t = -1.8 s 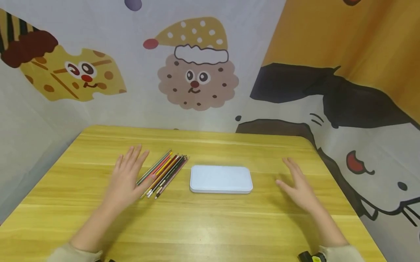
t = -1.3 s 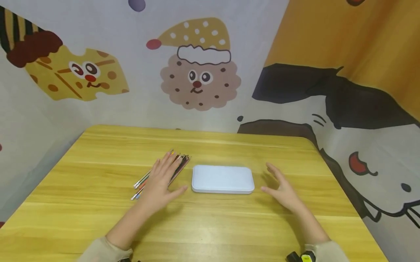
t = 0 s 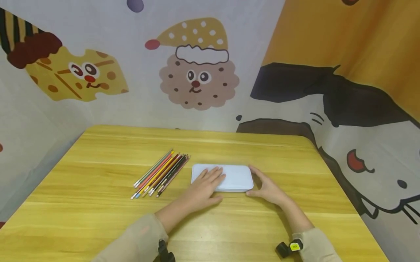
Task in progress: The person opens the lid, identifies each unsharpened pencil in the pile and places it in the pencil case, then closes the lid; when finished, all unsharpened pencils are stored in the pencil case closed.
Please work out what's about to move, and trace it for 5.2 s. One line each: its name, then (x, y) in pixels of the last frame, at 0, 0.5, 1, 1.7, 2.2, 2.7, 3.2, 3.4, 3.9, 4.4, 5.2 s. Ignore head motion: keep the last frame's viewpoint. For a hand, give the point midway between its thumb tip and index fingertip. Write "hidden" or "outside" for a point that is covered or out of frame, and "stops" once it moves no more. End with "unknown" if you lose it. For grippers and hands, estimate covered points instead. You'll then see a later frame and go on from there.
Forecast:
left hand: (226, 187) (227, 185) (228, 184) (231, 184) (232, 184) (233, 183) (234, 184) (233, 184) (225, 183) (215, 182) (214, 172)

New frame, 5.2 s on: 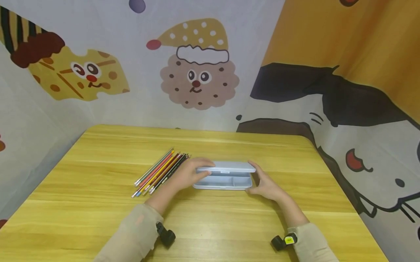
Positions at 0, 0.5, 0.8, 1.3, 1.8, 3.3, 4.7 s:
pale blue pencil case: (224, 175) (223, 173) (223, 171) (223, 168) stops
left hand: (214, 170) (214, 159) (214, 153) (213, 146) (212, 142) (209, 139) (154, 155)

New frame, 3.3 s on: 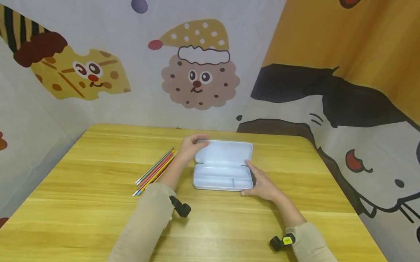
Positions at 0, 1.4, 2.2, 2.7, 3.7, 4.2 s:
yellow pencil: hidden hidden hidden (155, 166) (155, 164) (158, 157)
left hand: (209, 139) (155, 155) (145, 174) (146, 175) (145, 173) (145, 169)

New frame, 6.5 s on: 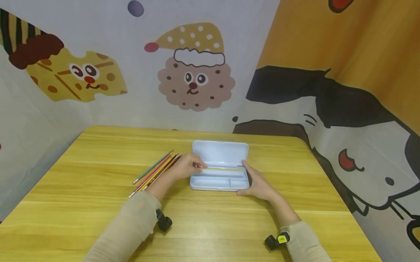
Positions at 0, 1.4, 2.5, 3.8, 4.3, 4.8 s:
left hand: (205, 170) (207, 174) (182, 171) (150, 177) (150, 178) (147, 175)

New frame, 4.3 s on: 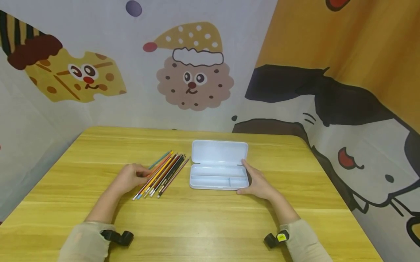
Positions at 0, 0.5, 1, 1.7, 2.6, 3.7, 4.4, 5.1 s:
orange-red pencil with yellow end: (155, 170) (154, 168) (155, 162) (179, 162) (212, 168) (221, 174) stops
left hand: (150, 178) (146, 175) (144, 171) (168, 169) (203, 171) (212, 174) (206, 171) (172, 172)

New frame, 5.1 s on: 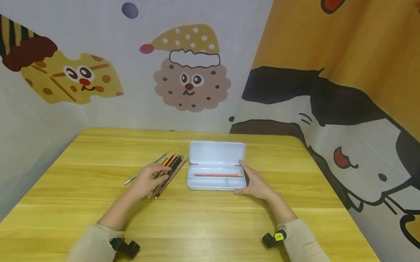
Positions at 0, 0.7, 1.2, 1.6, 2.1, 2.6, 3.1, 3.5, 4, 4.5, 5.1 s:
red and white striped pencil: (149, 179) (149, 179) (150, 177) (149, 178) (149, 176) (152, 169) (172, 166) (189, 165) (203, 167) (214, 169) (218, 172)
left hand: (170, 174) (148, 182) (148, 183) (147, 183) (145, 182) (147, 175) (164, 172) (181, 170) (197, 169) (207, 170) (214, 172)

